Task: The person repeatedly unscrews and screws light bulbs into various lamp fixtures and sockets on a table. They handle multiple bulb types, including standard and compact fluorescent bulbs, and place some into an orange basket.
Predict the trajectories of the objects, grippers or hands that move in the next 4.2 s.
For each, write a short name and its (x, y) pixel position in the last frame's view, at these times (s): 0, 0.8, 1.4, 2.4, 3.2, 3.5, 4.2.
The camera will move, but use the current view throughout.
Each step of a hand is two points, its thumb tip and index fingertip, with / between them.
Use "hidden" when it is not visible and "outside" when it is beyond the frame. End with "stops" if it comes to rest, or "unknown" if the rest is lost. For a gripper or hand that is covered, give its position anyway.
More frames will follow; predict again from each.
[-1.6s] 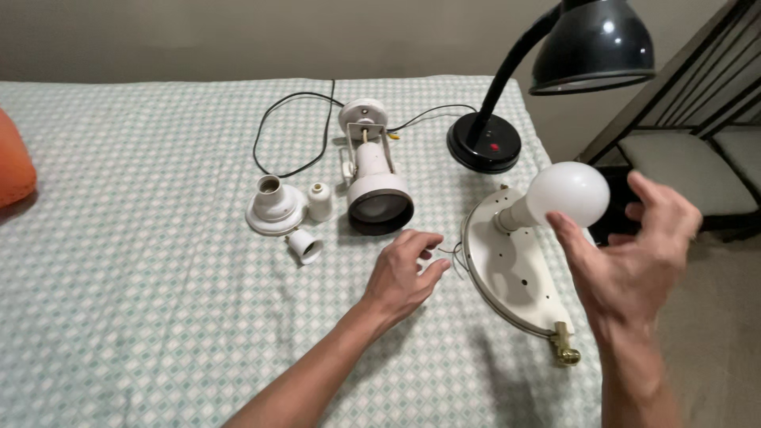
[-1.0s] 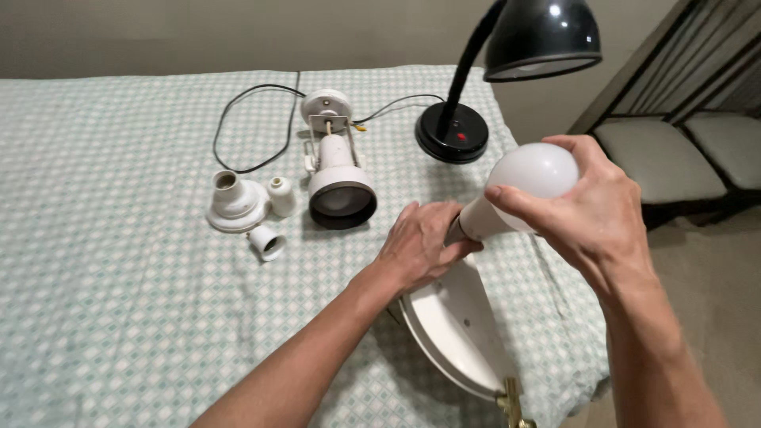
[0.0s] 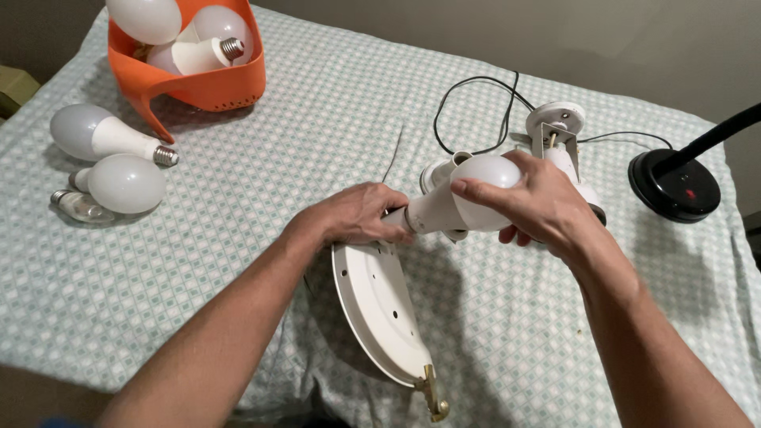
white semicircular wall fixture: (380, 307) (369, 290) (367, 290) (366, 296) (361, 302) (373, 214) (405, 131)
large white LED bulb: (471, 199) (475, 196) (476, 195) (473, 197) (478, 217) (557, 183) (513, 207)
left hand: (407, 249)/(402, 230) (400, 239)/(406, 215) (397, 239)/(405, 211) (395, 244)/(403, 214) (389, 252)/(399, 226) (394, 166)/(400, 142) (419, 87)/(431, 59)
right hand: (457, 187)/(490, 177) (489, 187)/(516, 170) (473, 234)/(501, 146) (498, 220)/(513, 158) (486, 258)/(493, 170) (557, 212)/(600, 145) (521, 219)/(554, 182)

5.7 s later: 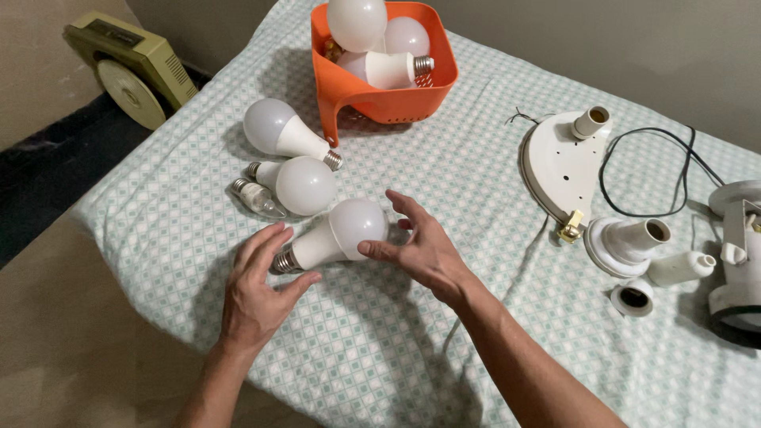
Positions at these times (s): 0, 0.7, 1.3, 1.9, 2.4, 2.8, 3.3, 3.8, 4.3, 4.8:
large white LED bulb: (339, 235) (348, 218) stops
white spotlight fixture with dark rim: (741, 264) (741, 264) outside outside outside outside outside outside outside outside
small white bulb: hidden (758, 301) (758, 301) outside outside outside outside outside outside outside
left hand: (319, 278)/(289, 231) (557, 330)/(561, 293) (739, 259)/(687, 243) outside outside outside outside outside outside outside/(754, 219)
right hand: (357, 251)/(390, 194) (647, 334)/(649, 313) (760, 328)/outside outside outside outside outside outside outside outside

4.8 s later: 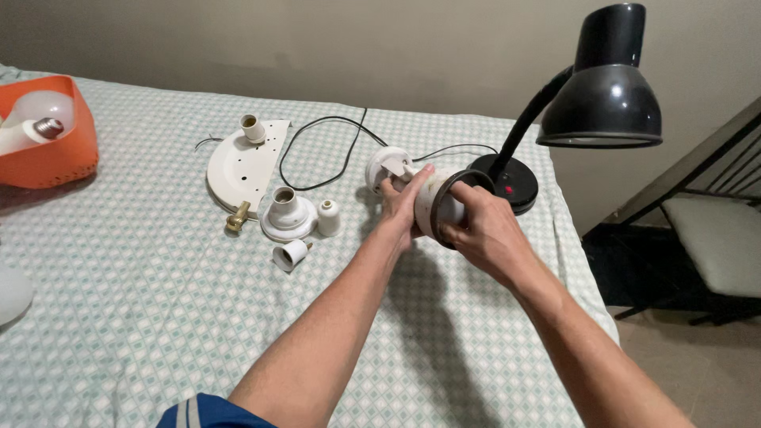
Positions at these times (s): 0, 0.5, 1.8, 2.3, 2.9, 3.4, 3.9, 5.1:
white spotlight fixture with dark rim: (430, 199) (430, 209) (395, 219) (395, 219) (395, 219) (409, 223) (392, 216) (368, 217)
small white bulb: (452, 209) (475, 235) (38, 235) (23, 239) stops
black gooseneck desk lamp: (556, 105) (556, 105) (556, 105) (556, 105) (556, 105) (556, 105) (556, 105) (538, 146)
black power cord: (321, 151) (321, 151) (321, 151) (321, 151) (321, 151) (354, 129) (360, 103) (470, 135)
left hand: (430, 165)/(393, 173) (438, 185)/(387, 168) (54, 397)/(75, 367) (121, 368)/(139, 333) (303, 281)/(277, 239) (330, 165)/(329, 153) (320, 140)/(324, 140) (543, 55)/(585, 59)
right hand: (441, 226)/(446, 202) (467, 238)/(489, 215) (41, 218)/(72, 212) (71, 236)/(121, 217) (454, 258)/(467, 208) (454, 251)/(435, 223) (427, 252)/(417, 215) (678, 58)/(644, 32)

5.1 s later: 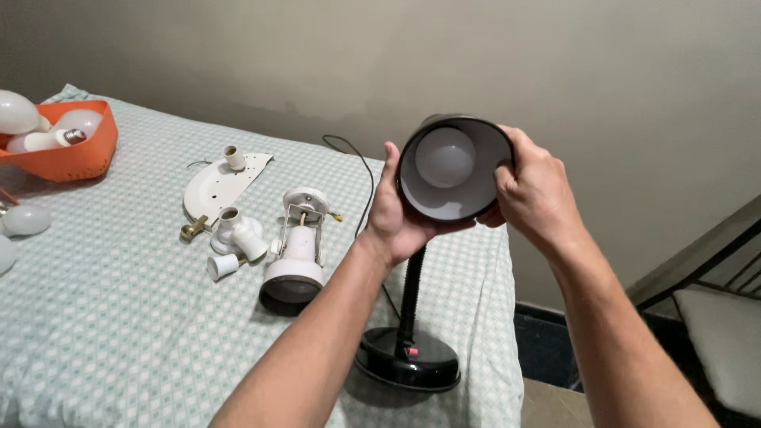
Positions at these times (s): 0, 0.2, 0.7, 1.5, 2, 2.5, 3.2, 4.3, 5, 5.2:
black gooseneck desk lamp: (434, 220) (434, 217) (427, 216) (433, 214) (434, 212) (429, 210) (428, 210) (420, 211) stops
medium white LED bulb: (445, 158) (441, 156) (423, 157) (431, 161) (434, 161) (423, 162) (430, 159) (425, 162) (420, 168) (416, 175)
left hand: (384, 142)/(449, 148) (389, 132)/(443, 133) (379, 140)/(429, 139) (392, 138)/(441, 142) (392, 137)/(440, 140) (385, 135)/(431, 133) (383, 137)/(429, 139) (379, 140)/(426, 141) (381, 137)/(428, 139) (380, 136)/(429, 135)
right hand: (508, 161)/(488, 132) (486, 154)/(511, 115) (406, 175)/(447, 159) (425, 184)/(457, 153) (438, 189)/(452, 141) (439, 186)/(432, 141) (419, 183)/(459, 160) (407, 190)/(450, 137) (413, 196)/(446, 139) (424, 205)/(423, 146)

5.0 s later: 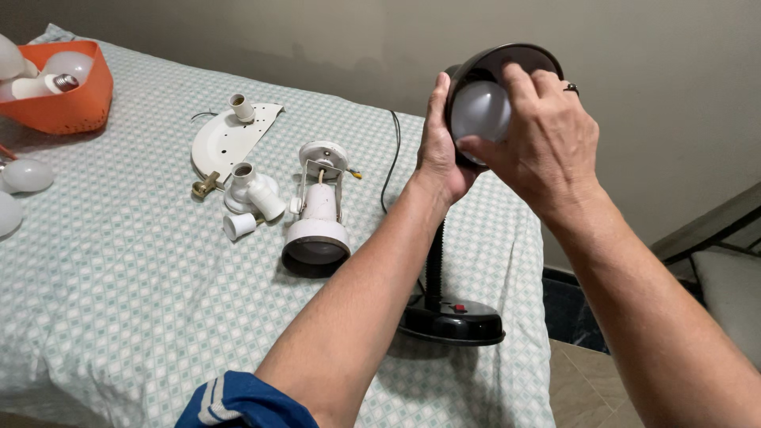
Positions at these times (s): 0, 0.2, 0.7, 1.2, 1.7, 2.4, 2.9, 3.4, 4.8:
black gooseneck desk lamp: (468, 163) (469, 163) (485, 136) (500, 128) (530, 166) (567, 150) stops
medium white LED bulb: (480, 113) (476, 122) (536, 109) (542, 161) (553, 255) (115, 283) (93, 190) (102, 197) (103, 197)
orange plastic basket: (56, 99) (56, 99) (56, 99) (56, 99) (56, 99) (56, 99) (56, 99) (56, 99) (72, 82)
large off-white LED bulb: (10, 58) (10, 58) (10, 58) (10, 58) (10, 58) (10, 58) (10, 58) (10, 58) (34, 40)
left hand: (438, 78)/(485, 82) (438, 76)/(487, 77) (464, 53)/(487, 39) (490, 70)/(505, 47) (522, 117)/(524, 87) (84, 266)/(126, 227) (31, 231)/(49, 222) (99, 245)/(113, 232) (20, 75)/(24, 53)
right hand: (470, 146)/(514, 79) (481, 155)/(486, 87) (524, 139)/(558, 62) (526, 191)/(558, 130) (534, 298)/(595, 248) (125, 328)/(137, 259) (89, 200)/(128, 170) (101, 192)/(136, 183) (103, 119)/(111, 112)

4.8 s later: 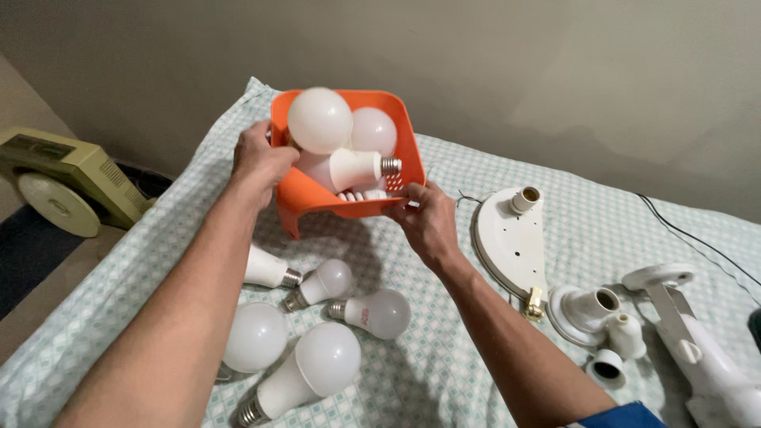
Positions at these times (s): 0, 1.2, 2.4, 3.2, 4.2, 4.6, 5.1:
orange plastic basket: (347, 166) outside outside stops
small white plug-in socket adapter: (606, 367) (606, 367) (627, 366) outside outside outside outside
large off-white LED bulb: (320, 120) outside outside outside outside outside outside
left hand: (292, 158)/(286, 129) outside (565, 377)/(559, 365) outside outside (740, 305)/(757, 311) (748, 301)/outside
right hand: (388, 213)/(396, 204) outside (611, 351)/(614, 340) outside outside outside outside

